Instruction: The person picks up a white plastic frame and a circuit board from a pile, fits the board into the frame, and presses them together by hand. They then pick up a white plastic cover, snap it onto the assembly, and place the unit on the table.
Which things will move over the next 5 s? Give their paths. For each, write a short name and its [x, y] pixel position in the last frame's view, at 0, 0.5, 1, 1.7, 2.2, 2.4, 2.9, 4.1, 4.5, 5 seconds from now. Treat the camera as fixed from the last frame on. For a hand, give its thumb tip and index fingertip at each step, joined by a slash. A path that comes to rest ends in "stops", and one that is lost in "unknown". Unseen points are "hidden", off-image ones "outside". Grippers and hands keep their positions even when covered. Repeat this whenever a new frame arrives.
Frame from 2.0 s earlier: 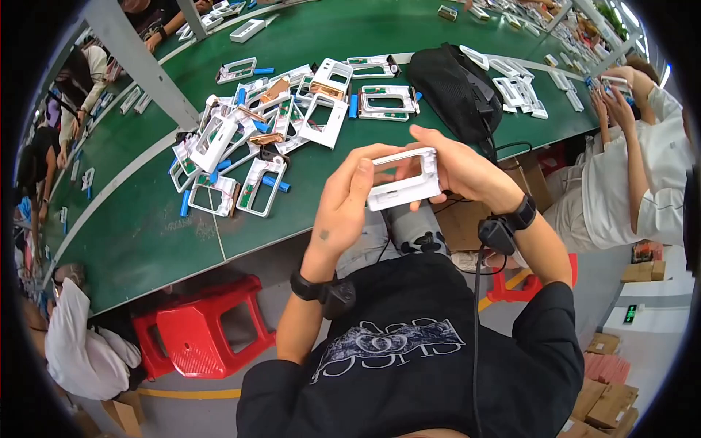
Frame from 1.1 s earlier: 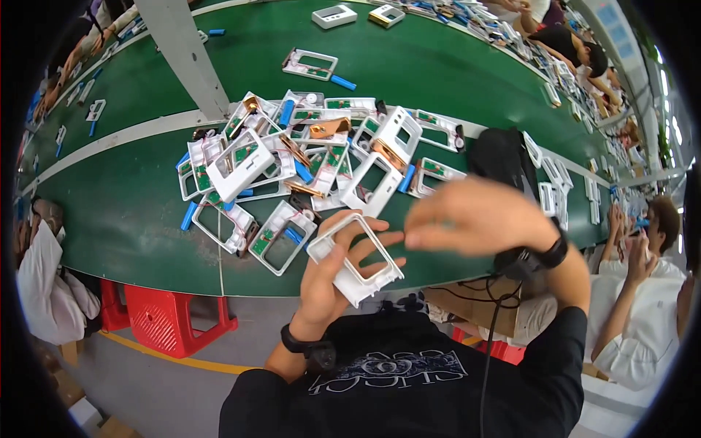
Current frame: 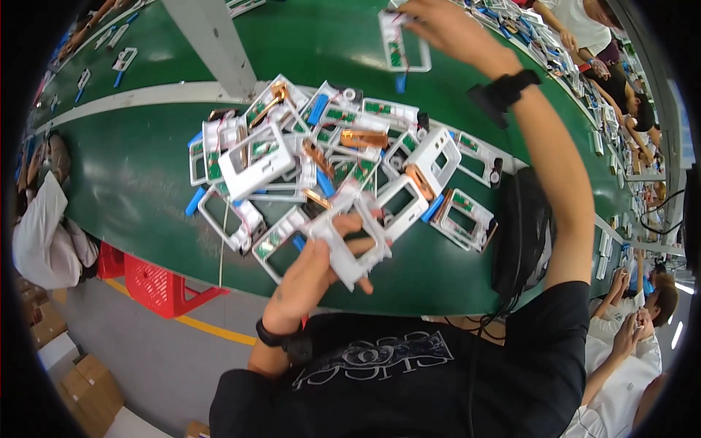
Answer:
white plastic cover: [350, 238] [493, 320] [531, 320] [526, 302] [530, 295] [531, 300] [549, 316] [525, 363] [519, 292] [521, 285]
white frame with circuit board and battery: [404, 42] [551, 367] [602, 379] [600, 318] [596, 299] [597, 295] [613, 318] [535, 398] [533, 306] [540, 294]
left hand: [319, 235]/[367, 216] [485, 320]/[506, 257] [530, 333]/[542, 279] [530, 303]/[537, 262] [534, 297]/[544, 260] [537, 297]/[547, 261] [549, 324]/[557, 278] [515, 362]/[525, 335] [520, 281]/[533, 259] [520, 264]/[540, 253]
right hand: [407, 32]/[400, 20] [565, 284]/[589, 271] [622, 286]/[635, 305] [603, 260]/[618, 260] [599, 251]/[614, 247] [600, 250]/[615, 245] [618, 277]/[639, 268] [513, 418]/[530, 412] [514, 327]/[531, 321] [509, 315]/[529, 305]

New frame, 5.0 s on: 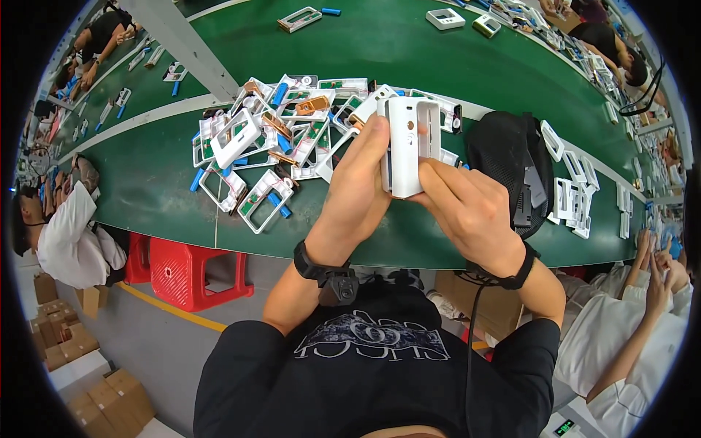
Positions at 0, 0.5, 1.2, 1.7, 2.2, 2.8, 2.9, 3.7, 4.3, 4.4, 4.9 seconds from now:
white plastic cover: [399, 148] [413, 140] [385, 136] [405, 218] [369, 210] [443, 51] [446, 52] [473, 57] [492, 61] stops
white frame with circuit board and battery: [414, 146] [417, 137] [387, 126] [412, 212] [375, 202] [443, 51] [446, 52] [473, 57] [492, 61] stops
white plastic cover: [551, 139] [551, 139] [551, 139] [551, 139] [551, 139] [551, 139] [551, 139] [550, 149] [566, 169] [580, 177] [474, 242]
left hand: [372, 119]/[411, 115] [410, 124]/[429, 125] [370, 133]/[407, 92] [360, 220]/[366, 201] [256, 185]/[279, 196] [240, 168]/[245, 138] [249, 170]/[268, 141] [508, 248]/[522, 241] outside/[502, 410] outside/[491, 414] [439, 210]/[466, 177]
right hand: [419, 198]/[422, 171] [421, 191]/[419, 166] [430, 198]/[438, 177] [385, 277]/[393, 247] [320, 272]/[358, 251] [450, 49]/[448, 72] [450, 49]/[446, 69] [549, 148]/[552, 140] [563, 165]/[571, 174] [582, 166]/[584, 178] [521, 221]/[489, 234]

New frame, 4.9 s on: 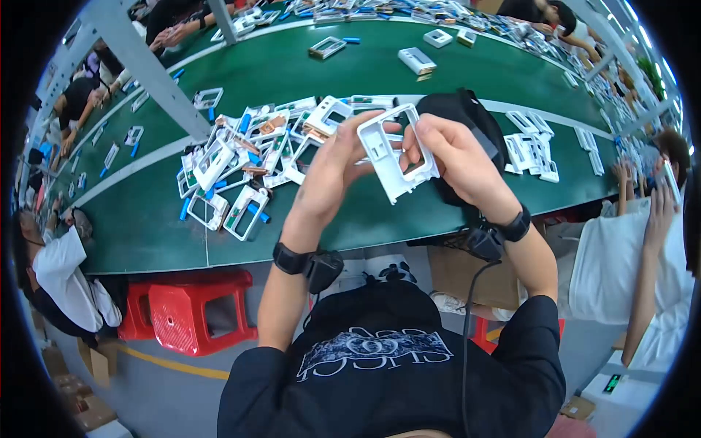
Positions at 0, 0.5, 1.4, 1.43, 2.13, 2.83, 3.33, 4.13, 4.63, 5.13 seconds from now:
white plastic cover: [398, 152] [289, 148] [291, 131] [292, 132] [296, 145] [293, 129] [301, 127] [359, 119] [367, 130] [361, 134]
white frame with circuit board and battery: [326, 47] [326, 47] [323, 41] [324, 41] [335, 63] [358, 56] [364, 61] [346, 75] [348, 80] [361, 94]
left hand: [350, 123]/[375, 112] [277, 133]/[307, 127] [288, 129]/[303, 127] [289, 128]/[304, 127] [293, 142]/[308, 138] [283, 121]/[308, 126] [280, 117]/[310, 121] [352, 125]/[367, 103] [361, 127]/[374, 114] [353, 133]/[363, 118]
right hand: [422, 118]/[408, 144] [333, 110]/[338, 117] [323, 44]/[330, 41] [323, 45]/[330, 40] [320, 56]/[333, 59] [353, 53]/[344, 51] [361, 56]/[354, 49] [362, 59]/[344, 38] [372, 65]/[356, 43] [379, 84]/[369, 59]

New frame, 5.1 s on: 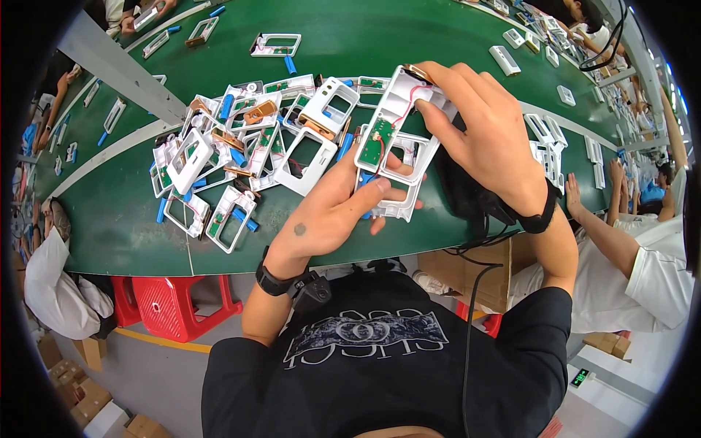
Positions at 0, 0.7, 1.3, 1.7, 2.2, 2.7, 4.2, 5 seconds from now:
white plastic cover: [392, 178] [390, 173] [401, 176] [397, 176] [399, 145] [389, 141] [395, 153] [388, 165]
white frame with circuit board and battery: [403, 124] [414, 129] [421, 126] [429, 124] [394, 148] [396, 138] [396, 153] [392, 162]
left hand: [382, 179]/[395, 149] [388, 171]/[399, 145] [399, 164]/[405, 151] [393, 162]/[398, 152] [373, 124]/[401, 133] [374, 147]/[399, 135] [390, 146]/[397, 173] [348, 133]/[399, 159]
right hand: [430, 108]/[424, 70] [443, 111]/[441, 77] [455, 96]/[436, 85] [485, 90]/[438, 99] [411, 208]/[393, 185] [406, 200]/[390, 169] [401, 206]/[387, 191] [397, 220]/[384, 190]

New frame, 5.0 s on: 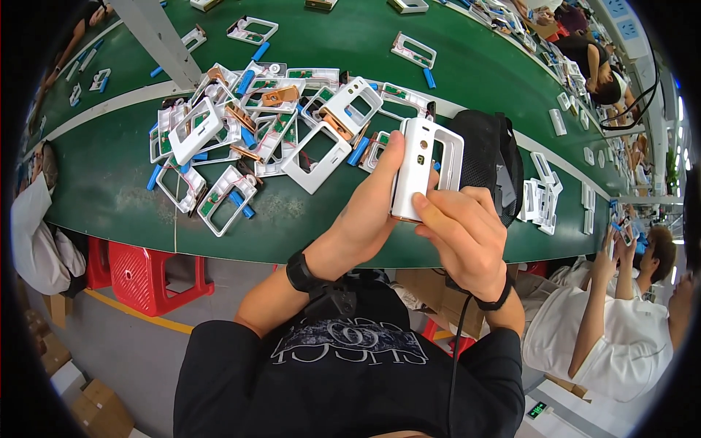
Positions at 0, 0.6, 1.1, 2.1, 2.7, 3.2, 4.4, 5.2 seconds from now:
white plastic cover: [423, 173] [407, 219] [389, 186] [437, 155] [440, 161] [426, 169] stops
white frame with circuit board and battery: [427, 171] [413, 216] [392, 182] [442, 154] [446, 162] [433, 170] [444, 172] [435, 173]
left hand: [388, 132]/[433, 169] [374, 160]/[414, 195] [391, 171]/[392, 198] [432, 123]/[439, 132] [434, 122]/[442, 145] [415, 128]/[433, 157] [439, 143]/[446, 119] [433, 133]/[450, 128]
right hand: [418, 230]/[418, 198] [404, 287]/[387, 264] [399, 269]/[379, 253] [440, 209]/[446, 188] [464, 161]/[457, 140] [441, 171]/[436, 155] [432, 234]/[445, 191] [415, 224]/[435, 186]

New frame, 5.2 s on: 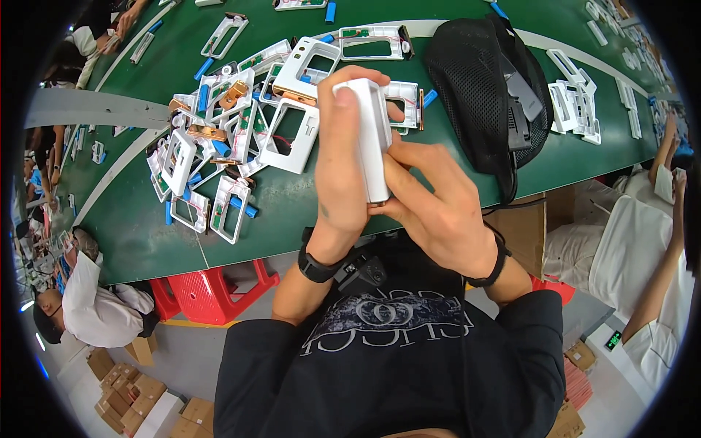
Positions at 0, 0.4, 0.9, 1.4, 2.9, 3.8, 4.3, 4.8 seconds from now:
white plastic cover: [359, 142] [370, 139] [364, 146] [378, 140] [375, 128] [388, 130] [386, 149] [391, 140]
white frame with circuit board and battery: [370, 140] [382, 137] [371, 145] [383, 138] [377, 123] [392, 130] [387, 147] [393, 139]
left hand: [335, 95]/[373, 72] [347, 75]/[393, 84] [321, 79]/[374, 98] [313, 91]/[361, 97] [347, 113]/[397, 133] [353, 110]/[396, 101] [345, 97]/[397, 107] [347, 87]/[403, 98]
right hand: [378, 206]/[377, 157] [378, 212]/[380, 162] [378, 206]/[378, 163] [381, 195]/[382, 156] [403, 178]/[410, 119] [398, 131]/[397, 96] [393, 112]/[387, 99] [402, 100]/[400, 93]

